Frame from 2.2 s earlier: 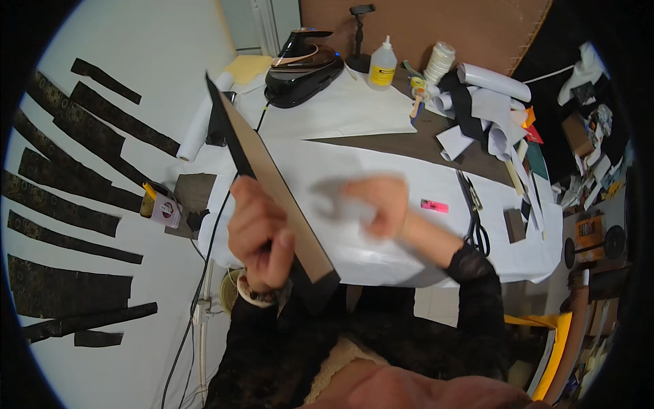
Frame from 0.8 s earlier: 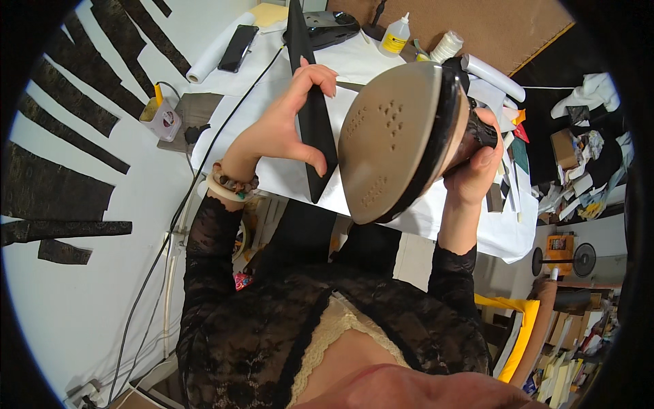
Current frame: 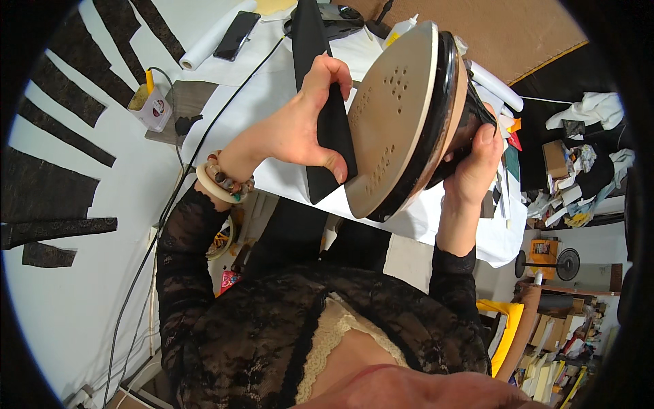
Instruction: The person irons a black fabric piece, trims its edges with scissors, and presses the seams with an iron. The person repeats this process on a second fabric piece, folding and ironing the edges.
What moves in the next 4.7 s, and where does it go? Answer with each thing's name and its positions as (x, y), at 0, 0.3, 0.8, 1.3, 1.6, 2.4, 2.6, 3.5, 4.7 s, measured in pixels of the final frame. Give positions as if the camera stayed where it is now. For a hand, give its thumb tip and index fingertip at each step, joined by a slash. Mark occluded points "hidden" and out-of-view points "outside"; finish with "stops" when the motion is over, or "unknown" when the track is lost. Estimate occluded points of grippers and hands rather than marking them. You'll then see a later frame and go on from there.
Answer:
black fabric-covered board: (322, 110) (332, 109) (330, 111) (327, 110) (343, 108) (376, 110) (372, 112) (392, 125) (402, 133)
black and copper cordless iron: (419, 123) (445, 107) (418, 140) (404, 137) (495, 147) (499, 250) (491, 250) (463, 245) (466, 238)
left hand: (347, 181)/(350, 82) (339, 181)/(356, 109) (350, 134)/(350, 108) (350, 129)/(344, 108) (363, 174)/(366, 124) (429, 202)/(426, 170) (426, 203)/(422, 171) (439, 195)/(436, 164) (439, 190)/(434, 164)
right hand: (483, 118)/(465, 104) (494, 98)/(481, 81) (421, 132)/(453, 99) (415, 137)/(458, 100) (532, 177)/(531, 153) (531, 304)/(527, 281) (524, 303)/(519, 284) (433, 281)/(467, 289) (416, 265)/(450, 271)

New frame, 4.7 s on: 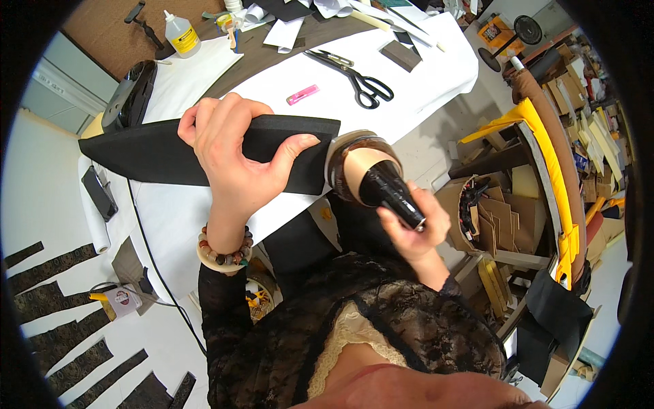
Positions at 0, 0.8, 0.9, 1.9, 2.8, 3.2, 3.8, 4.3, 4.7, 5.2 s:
black fabric-covered board: (209, 153) (201, 168) (201, 168) (196, 173) (198, 173) (202, 175) (210, 173) (203, 168) stops
black and copper cordless iron: (370, 176) (414, 148) (411, 149) (365, 164) (434, 145) (456, 164) (477, 180) (495, 144) (484, 135) (460, 134)
left hand: (308, 136)/(270, 128) (317, 142)/(276, 131) (316, 142)/(276, 131) (299, 150)/(272, 132) (303, 158)/(280, 141) (312, 163)/(299, 150) (319, 166)/(307, 155) (339, 182)/(294, 168) (330, 183)/(292, 172) (332, 202)/(280, 176)
right hand: (380, 207)/(416, 181) (471, 201)/(456, 135) (470, 201)/(454, 135) (414, 216)/(353, 170) (505, 196)/(498, 146) (485, 264)/(531, 195) (498, 286)/(545, 217) (557, 181)/(537, 115) (555, 192)/(547, 131) (549, 146)/(511, 86)

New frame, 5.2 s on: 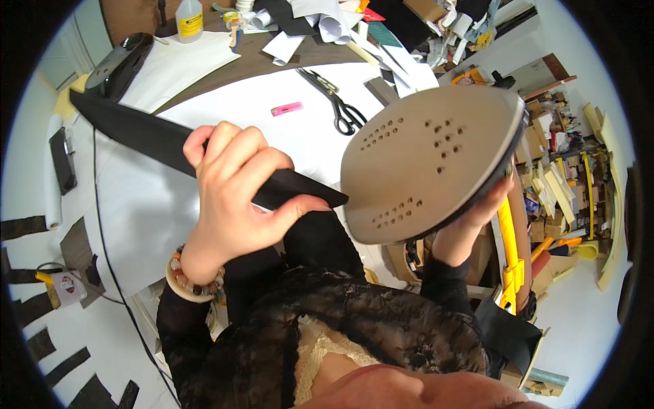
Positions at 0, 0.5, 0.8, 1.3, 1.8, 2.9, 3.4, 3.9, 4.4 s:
black fabric-covered board: (199, 153) (191, 163) (191, 162) (188, 166) (195, 168) (211, 188) (218, 187) (227, 156) (222, 165)
black and copper cordless iron: (434, 167) (387, 150) (382, 166) (356, 150) (322, 160) (409, 169) (402, 165) (411, 141) (410, 170)
left hand: (319, 209)/(278, 175) (299, 225)/(244, 123) (304, 222)/(238, 121) (278, 245)/(207, 124) (289, 246)/(204, 105) (300, 160)/(286, 119) (215, 219)/(239, 202) (300, 203)/(259, 170) (313, 206)/(275, 173)
right hand: (509, 181)/(483, 134) (406, 151)/(390, 89) (397, 169)/(380, 109) (444, 107)/(376, 54) (426, 112)/(355, 59) (458, 169)/(443, 157) (452, 167)/(437, 152) (481, 138)/(441, 95) (491, 155)/(436, 95)

